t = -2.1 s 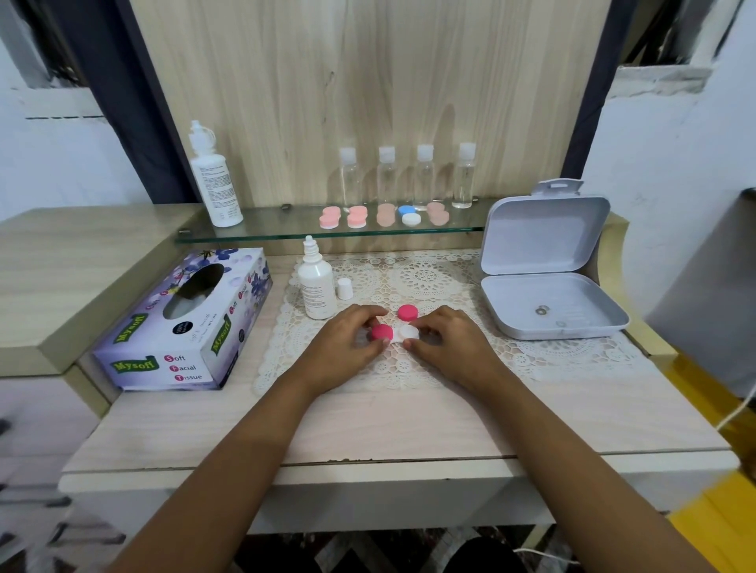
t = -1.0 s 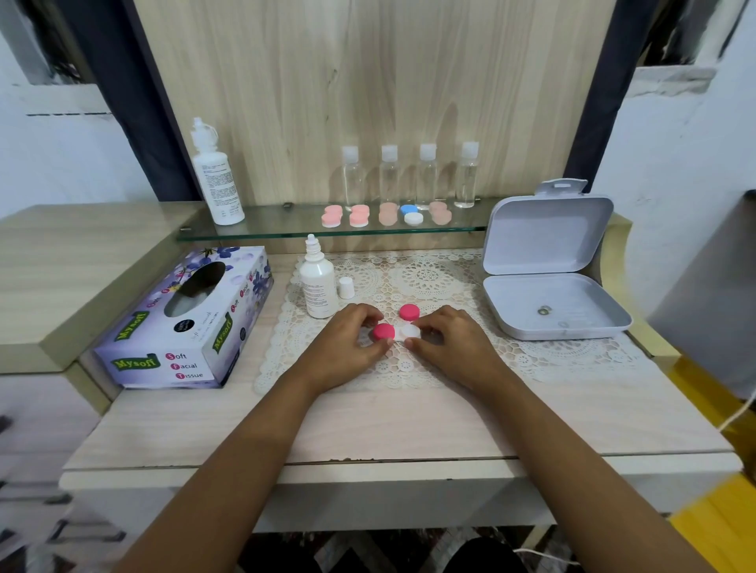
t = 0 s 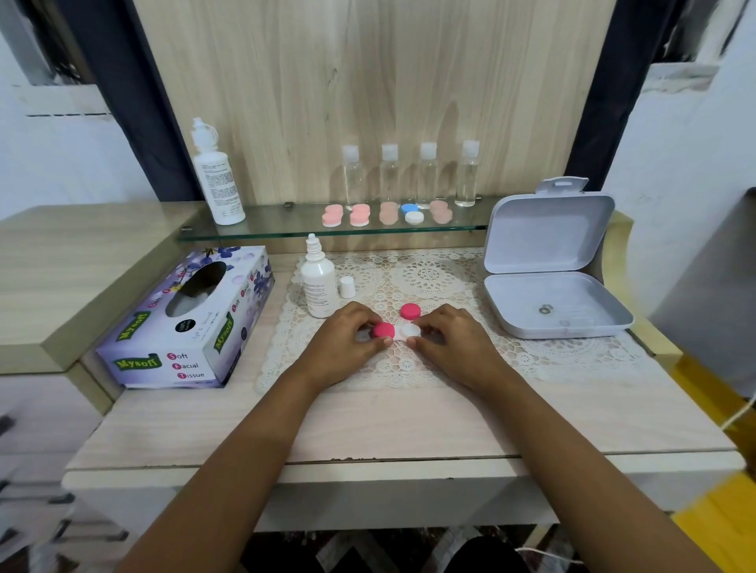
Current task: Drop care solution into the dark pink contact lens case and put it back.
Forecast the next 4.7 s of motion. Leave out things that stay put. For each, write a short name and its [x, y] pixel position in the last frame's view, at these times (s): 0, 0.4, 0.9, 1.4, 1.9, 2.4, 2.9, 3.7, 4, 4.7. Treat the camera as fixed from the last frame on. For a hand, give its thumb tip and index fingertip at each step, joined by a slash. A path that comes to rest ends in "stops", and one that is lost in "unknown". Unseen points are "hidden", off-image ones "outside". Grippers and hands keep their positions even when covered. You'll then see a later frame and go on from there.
dark pink lens case cap: [410, 311] [410, 311] [410, 312] [423, 303] [412, 328] stops
right hand: [406, 335]/[412, 326] [416, 321]/[410, 309] [423, 318]/[401, 294] [417, 303]/[417, 287] [410, 333]/[403, 314] [397, 342]/[408, 326] [407, 337]/[406, 325] [407, 338]/[407, 326] [408, 329]/[428, 331] [409, 337]/[406, 325]

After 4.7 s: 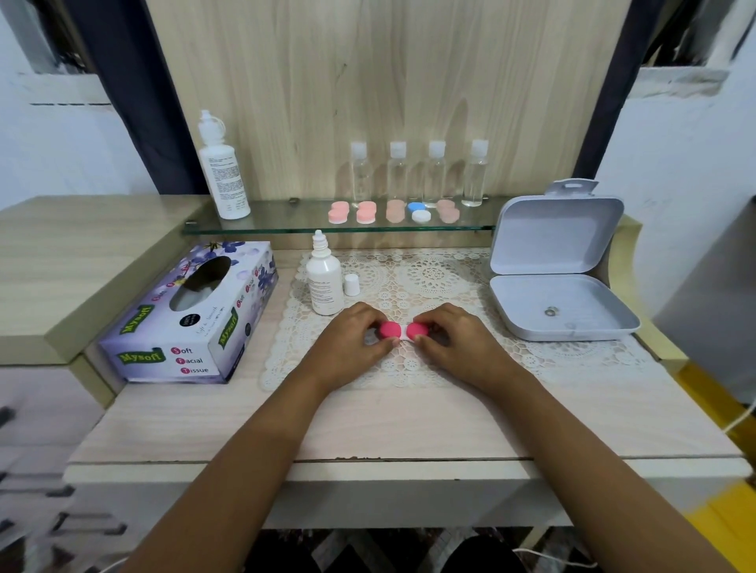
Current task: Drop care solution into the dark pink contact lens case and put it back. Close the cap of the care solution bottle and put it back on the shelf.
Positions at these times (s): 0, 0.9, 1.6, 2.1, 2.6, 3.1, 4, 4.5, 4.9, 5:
contact lens case with white base: [404, 334] [464, 212] [471, 213] stops
dark pink lens case cap: [390, 330] [458, 202] [469, 207] stops
dark pink lens case cap: [417, 330] [471, 220] [473, 216] stops
left hand: [399, 336]/[391, 325] [397, 330]/[388, 302] [397, 330]/[389, 304] [397, 330]/[389, 304] [396, 329]/[389, 303] [386, 317]/[389, 320] [345, 280]/[321, 261] [340, 292]/[321, 269] stops
right hand: [414, 336]/[411, 324] [465, 213]/[473, 222] [479, 218]/[483, 225] [483, 216]/[490, 225] [454, 236]/[469, 231] [419, 326]/[425, 337] [419, 327]/[420, 331] [408, 306]/[412, 308] [346, 281]/[352, 265] [350, 279]/[349, 272]

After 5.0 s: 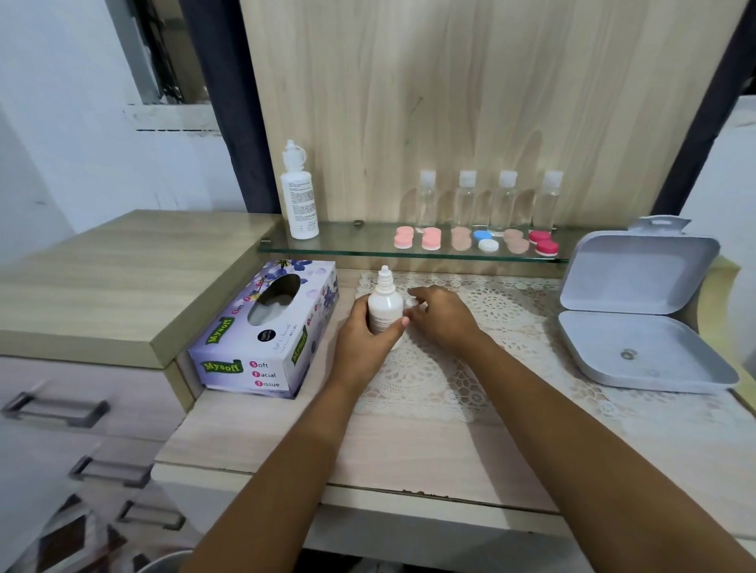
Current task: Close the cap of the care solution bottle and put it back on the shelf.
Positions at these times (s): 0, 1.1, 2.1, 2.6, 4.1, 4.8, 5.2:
small white care solution bottle: [386, 310] [386, 310] [385, 310] [385, 310] [385, 311] [391, 308] [377, 282]
small white bottle cap: [411, 302] [385, 269] [384, 268] [384, 267] [385, 274] [392, 270] [374, 243]
left hand: [407, 317]/[385, 294] [406, 315]/[389, 298] [406, 315]/[388, 297] [406, 314]/[387, 296] [401, 320]/[382, 289] [406, 314]/[391, 291] [393, 285]/[372, 267]
right hand: [411, 304]/[409, 296] [377, 273]/[380, 262] [364, 277]/[389, 267] [363, 276]/[395, 271] [447, 344]/[450, 326] stops

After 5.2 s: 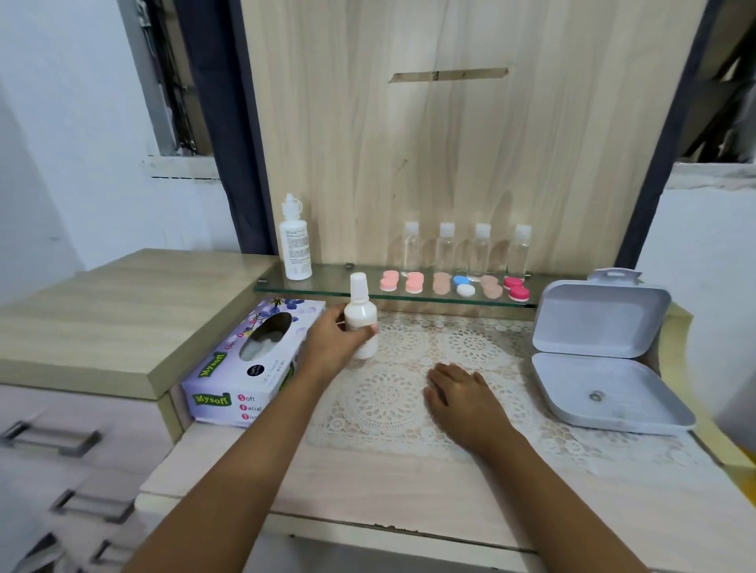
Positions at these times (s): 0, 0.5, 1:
small white care solution bottle: [361, 321] [341, 247] [347, 249]
small white bottle cap: [359, 286] [338, 212] [344, 216]
left hand: [376, 325]/[358, 307] [355, 247]/[338, 240] [360, 249]/[342, 243]

